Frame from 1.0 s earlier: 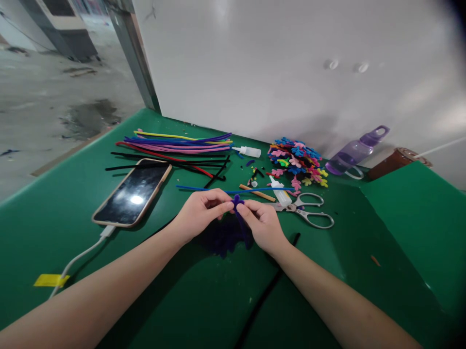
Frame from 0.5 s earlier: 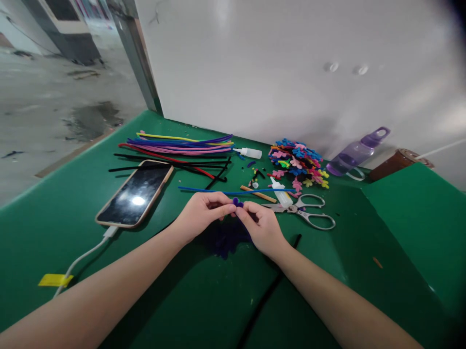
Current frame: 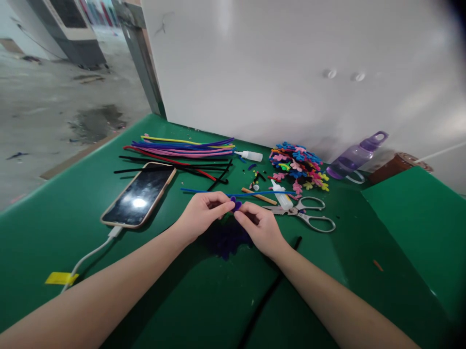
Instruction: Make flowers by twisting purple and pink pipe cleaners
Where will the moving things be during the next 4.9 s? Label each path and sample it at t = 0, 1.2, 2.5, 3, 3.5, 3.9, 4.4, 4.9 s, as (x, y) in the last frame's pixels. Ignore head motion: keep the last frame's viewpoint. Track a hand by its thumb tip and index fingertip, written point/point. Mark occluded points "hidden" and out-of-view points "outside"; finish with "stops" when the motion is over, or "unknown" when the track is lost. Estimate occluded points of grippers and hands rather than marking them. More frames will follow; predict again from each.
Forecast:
left hand: (235, 205)/(232, 212) (235, 206)/(231, 211) (241, 215)/(236, 213) (235, 208)/(234, 211) (234, 206)/(234, 209) (233, 204)/(234, 205) (238, 213)/(228, 220) (235, 204)/(231, 211)
right hand: (237, 213)/(236, 221) (238, 211)/(231, 217) (245, 216)/(241, 210) (241, 215)/(241, 213) (239, 207)/(240, 220) (238, 205)/(238, 218) (239, 219)/(235, 216) (240, 210)/(239, 218)

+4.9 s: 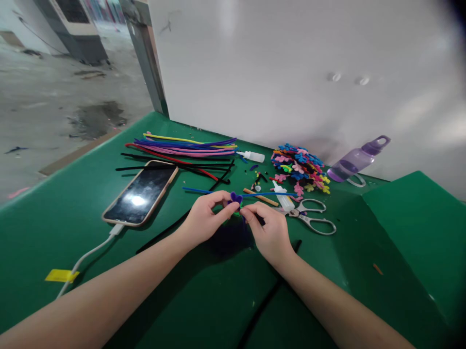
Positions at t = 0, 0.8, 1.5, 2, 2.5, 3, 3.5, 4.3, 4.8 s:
left hand: (238, 205)/(234, 212) (242, 210)/(239, 203) (241, 207)/(237, 206) (241, 205)/(235, 208) (242, 204)/(239, 207) (242, 208)/(239, 218) (238, 198)/(236, 205) (245, 204)/(243, 210) (244, 203)/(243, 203)
right hand: (244, 211)/(242, 218) (245, 209)/(245, 215) (246, 209)/(243, 208) (247, 207)/(245, 206) (252, 206)/(250, 206) (250, 207)/(251, 210) (249, 207)/(243, 198) (250, 211)/(246, 212) (247, 216)/(242, 205)

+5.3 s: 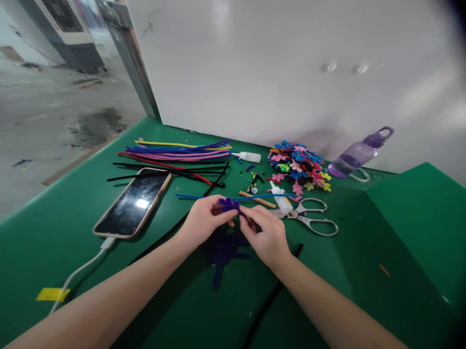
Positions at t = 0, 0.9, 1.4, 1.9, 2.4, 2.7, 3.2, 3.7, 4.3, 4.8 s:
left hand: (239, 214)/(235, 210) (236, 207)/(236, 216) (237, 208)/(235, 214) (239, 212)/(232, 222) (235, 208)/(243, 196) (240, 218)/(238, 219) (239, 213)/(234, 216) (239, 211)/(235, 216) (239, 212)/(236, 217) (242, 217)/(242, 211)
right hand: (244, 219)/(237, 209) (239, 227)/(233, 213) (240, 215)/(238, 217) (238, 220)/(238, 224) (243, 213)/(246, 221) (242, 220)/(251, 229) (236, 220)/(240, 227) (240, 222)/(239, 225) (239, 223)/(243, 228) (238, 219)/(241, 226)

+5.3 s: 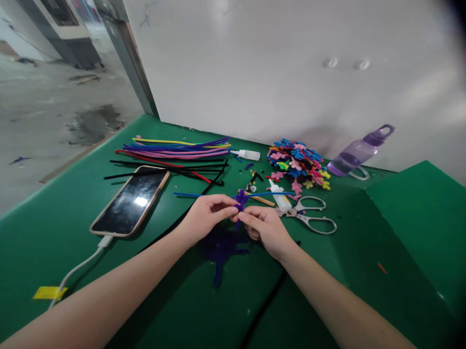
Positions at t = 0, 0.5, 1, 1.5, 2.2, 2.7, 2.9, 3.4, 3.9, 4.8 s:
left hand: (239, 211)/(240, 208) (240, 210)/(239, 210) (238, 208)/(236, 213) (238, 205)/(236, 216) (240, 211)/(236, 220) (240, 209)/(238, 217) (240, 209)/(240, 217) (241, 216)/(246, 207) (238, 218)/(245, 212) (240, 209)/(237, 213)
right hand: (240, 214)/(236, 221) (238, 216)/(234, 224) (241, 223)/(233, 221) (243, 215)/(240, 216) (244, 212)/(241, 213) (244, 213)/(242, 214) (244, 213)/(241, 208) (246, 211)/(237, 201) stops

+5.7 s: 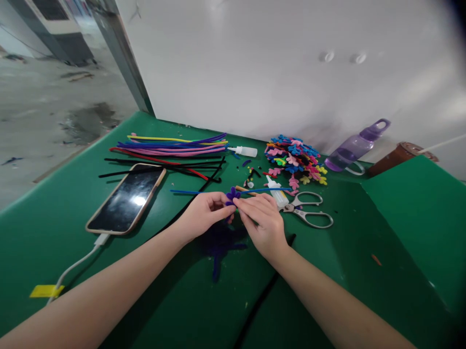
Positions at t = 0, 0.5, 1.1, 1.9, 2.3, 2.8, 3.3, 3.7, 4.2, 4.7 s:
left hand: (237, 210)/(233, 212) (237, 208)/(235, 211) (234, 203)/(232, 202) (237, 211)/(236, 215) (238, 210)/(238, 214) (237, 210)/(237, 213) (239, 210)/(239, 216) (236, 206)/(234, 210) (237, 211)/(235, 214) (236, 205)/(236, 208)
right hand: (243, 210)/(230, 201) (244, 208)/(233, 200) (243, 207)/(238, 203) (244, 208)/(241, 211) (245, 207)/(241, 207) (243, 209)/(239, 203) (244, 208)/(242, 209) (244, 208)/(242, 208) (242, 209)/(242, 207) (244, 210)/(241, 211)

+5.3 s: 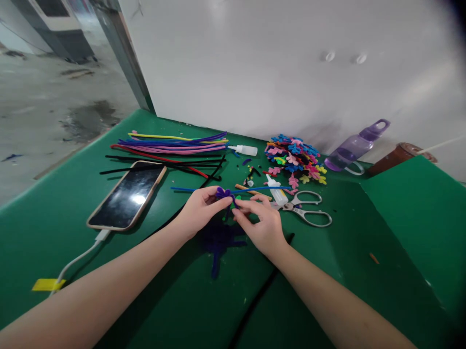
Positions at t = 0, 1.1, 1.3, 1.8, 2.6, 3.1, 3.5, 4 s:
purple pipe cleaner flower with green leaf: (225, 196) (223, 197) (225, 199) (227, 203) (229, 207) (232, 202) (225, 196) (230, 197)
left hand: (234, 201)/(233, 201) (230, 199)/(230, 200) (234, 204)/(232, 205) (236, 206)/(233, 209) (234, 200)/(229, 205) (238, 215)/(239, 209) (234, 202)/(231, 205) (228, 192)/(233, 201)
right hand: (238, 210)/(236, 204) (238, 203)/(232, 207) (236, 208)/(230, 218) (234, 211)/(237, 220) (238, 211)/(235, 214) (238, 211)/(241, 220) (235, 206)/(239, 217) (237, 207)/(237, 216)

